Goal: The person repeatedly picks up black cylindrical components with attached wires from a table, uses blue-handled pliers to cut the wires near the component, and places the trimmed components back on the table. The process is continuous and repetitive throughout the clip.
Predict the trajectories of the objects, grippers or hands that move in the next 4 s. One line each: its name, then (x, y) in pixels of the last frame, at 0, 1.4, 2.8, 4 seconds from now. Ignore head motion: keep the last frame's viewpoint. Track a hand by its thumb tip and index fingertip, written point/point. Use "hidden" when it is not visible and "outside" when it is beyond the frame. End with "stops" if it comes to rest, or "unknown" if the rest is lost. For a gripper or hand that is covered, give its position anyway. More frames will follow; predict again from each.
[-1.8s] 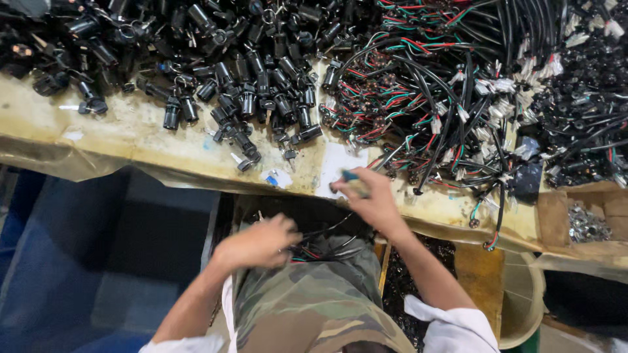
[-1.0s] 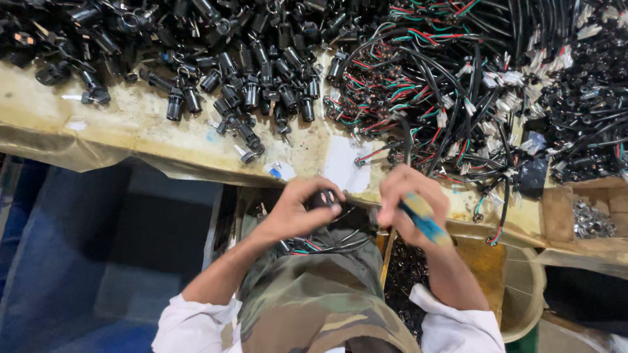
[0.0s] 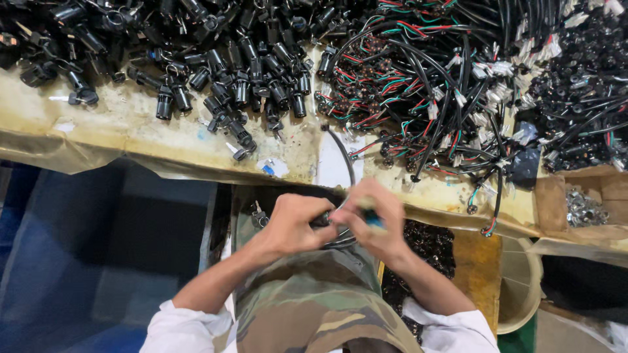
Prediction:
blue-handled pliers: (371, 217) (361, 173) (411, 237) (340, 168)
black lock cylinder: (242, 137) (276, 148) (349, 256) hidden
left hand: (336, 233)/(332, 221) (286, 161)/(271, 137) (360, 270)/(352, 255) (310, 147)/(312, 121)
right hand: (342, 224)/(359, 216) (356, 170)/(366, 166) (425, 239)/(392, 243) (342, 178)/(343, 164)

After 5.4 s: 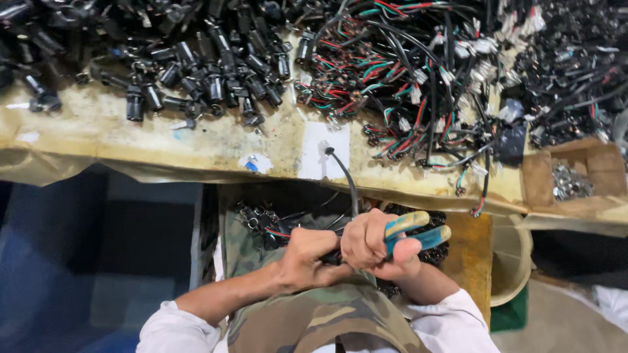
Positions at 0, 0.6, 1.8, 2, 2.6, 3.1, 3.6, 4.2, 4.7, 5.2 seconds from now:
blue-handled pliers: (408, 236) (411, 193) (387, 143) (326, 164) (336, 163) (411, 199) (353, 205) (406, 207) (412, 215) (378, 102)
black lock cylinder: (332, 256) (318, 224) hidden hidden hidden hidden hidden hidden hidden hidden
black lock cylinder: (305, 47) (305, 47) hidden hidden (281, 81) (293, 175) (322, 208) (338, 240) (335, 226) (228, 235)
black cable with colored wires: (351, 184) (347, 172) hidden hidden hidden hidden hidden hidden hidden hidden
black cable with colored wires: hidden hidden hidden (379, 146) (383, 146) (398, 148) (363, 151) (364, 174) (355, 176) (301, 216)
left hand: (350, 266)/(344, 252) (336, 232)/(336, 218) (303, 64)/(304, 37) (315, 77)/(311, 61) (297, 94)/(288, 73) (294, 153)/(303, 171) (332, 226)/(335, 213) (348, 246)/(342, 232) (344, 228)/(338, 213) (255, 250)/(274, 235)
right hand: (429, 244)/(387, 250) (375, 213)/(371, 206) (354, 148)/(356, 143) (329, 168)/(330, 155) (336, 174)/(344, 160) (376, 192)/(381, 191) (341, 216)/(344, 201) (448, 209)/(395, 213) (411, 207)/(384, 211) (367, 106)/(388, 107)

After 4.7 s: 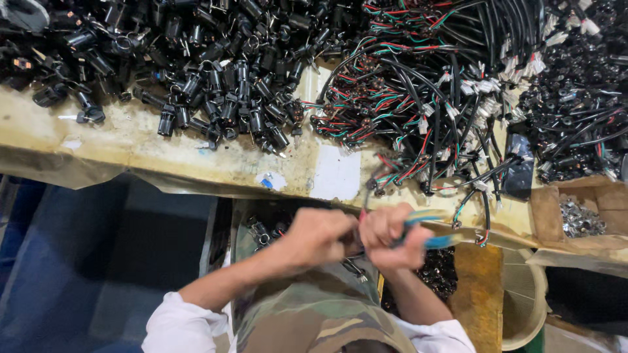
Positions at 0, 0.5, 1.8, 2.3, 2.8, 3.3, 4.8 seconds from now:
blue-handled pliers: (422, 231) (391, 123) (325, 177) (333, 164) (423, 227) (388, 219) (319, 181)
black lock cylinder: (347, 238) (250, 237) hidden hidden hidden hidden hidden
black lock cylinder: hidden hidden (280, 118) (302, 192) (321, 212) (327, 230) hidden
black cable with colored wires: (368, 191) (316, 225) hidden hidden hidden hidden hidden
black cable with colored wires: hidden hidden (347, 149) (351, 155) (358, 163) (310, 182) hidden
left hand: (355, 241)/(349, 226) (271, 255)/(290, 242) (293, 133)/(283, 111) (325, 195)/(311, 180) (339, 223)/(341, 208) (342, 240)/(336, 229) (272, 196)/(285, 183)
right hand: (422, 224)/(395, 227) (380, 127)/(400, 128) (322, 182)/(323, 170) (334, 173)/(340, 159) (372, 212)/(379, 207) (362, 225)/(367, 212) (315, 186)/(319, 175)

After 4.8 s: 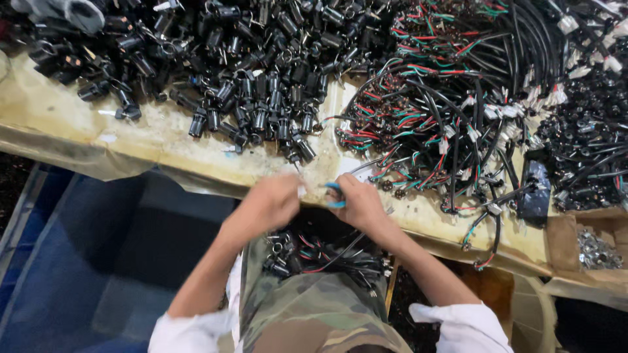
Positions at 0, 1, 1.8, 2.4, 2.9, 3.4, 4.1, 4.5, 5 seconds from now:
blue-handled pliers: (337, 195) (417, 218) (431, 246) (467, 215) (366, 193) (362, 193) (463, 227) (383, 235) (438, 259)
black lock cylinder: hidden (334, 219) (360, 279) (309, 285) hidden hidden hidden hidden hidden
black lock cylinder: (307, 121) (307, 121) (307, 121) (307, 121) (307, 121) (308, 127) (326, 205) (343, 242) (358, 274)
black cable with colored wires: (371, 165) (385, 167) (361, 208) (355, 301) (352, 276) hidden hidden hidden hidden
black cable with colored wires: hidden hidden hidden hidden hidden hidden (421, 177) (387, 188) (369, 205)
left hand: (292, 205)/(305, 194) (349, 231)/(349, 217) (372, 287)/(361, 277) (338, 307)/(345, 297) (315, 262)/(333, 256) (317, 137)/(305, 125) (328, 193)/(334, 206) (357, 257)/(361, 241) (363, 282)/(357, 271)
right hand: (333, 200)/(337, 189) (369, 207)/(380, 204) (460, 245)/(417, 260) (426, 220)/(426, 218) (360, 195)/(370, 190) (361, 201)/(369, 186) (420, 229)/(427, 222) (372, 247)/(376, 237) (450, 277)/(412, 262)

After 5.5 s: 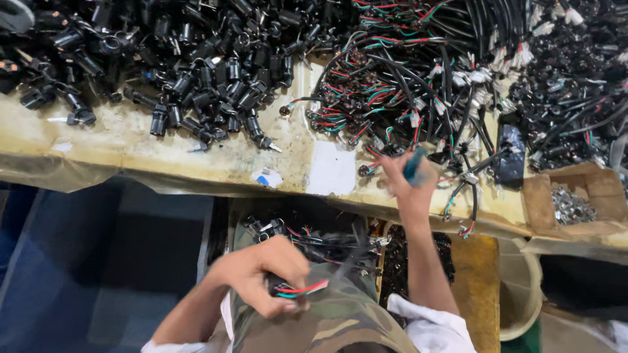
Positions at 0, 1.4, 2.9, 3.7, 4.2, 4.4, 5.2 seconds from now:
blue-handled pliers: (415, 166) (333, 177) (351, 209) (404, 167) (414, 135) (383, 138) (404, 142)
black lock cylinder: hidden (304, 188) (320, 222) (256, 193) (289, 254) hidden hidden
black cable with colored wires: hidden hidden (369, 172) (324, 169) (341, 256) hidden hidden
left hand: (310, 292)/(317, 283) (319, 194)/(316, 178) (336, 237)/(331, 225) (287, 200)/(286, 181) (294, 267)/(303, 248) (289, 224)/(294, 212) (294, 69)/(283, 52)
right hand: (399, 162)/(398, 175) (337, 184)/(338, 169) (325, 223)/(335, 210) (388, 159)/(397, 162) (391, 131)/(410, 123) (378, 139)/(386, 130) (380, 145)/(383, 139)

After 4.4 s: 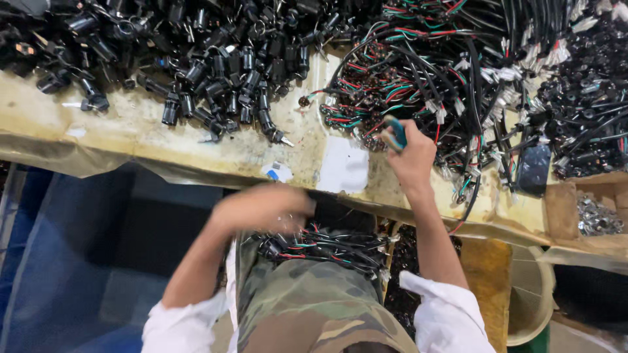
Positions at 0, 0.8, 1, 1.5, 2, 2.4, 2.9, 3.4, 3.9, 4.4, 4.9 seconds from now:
blue-handled pliers: (394, 133) (416, 138) (354, 171) (357, 167) (343, 170) (357, 166) (353, 165) (367, 177) (350, 202) (400, 217) (371, 158)
black lock cylinder: hidden hidden hidden (302, 54) (318, 178) (320, 189) (314, 200) (316, 197) (320, 212) (351, 267) (306, 255)
black cable with colored wires: hidden (404, 132) (392, 141) (411, 142) (386, 138) (389, 141) (395, 145) (401, 149) (335, 158) (360, 200) (347, 265)
left hand: (295, 218)/(301, 207) (305, 58)/(293, 41) (317, 44)/(313, 9) (311, 65)/(303, 44) (322, 193)/(320, 171) (334, 205)/(322, 181) (325, 212)/(328, 203) (331, 208)/(332, 197) (336, 226)/(334, 216) (357, 271)/(348, 262) (301, 275)/(311, 258)
right hand: (389, 134)/(398, 125) (391, 140)/(394, 134) (342, 175)/(343, 168) (357, 165)/(358, 153) (336, 183)/(334, 161) (347, 169)/(355, 156) (344, 175)/(347, 162) (346, 184)/(352, 178) (335, 212)/(347, 200) (438, 199)/(404, 225) (369, 157)/(369, 145)

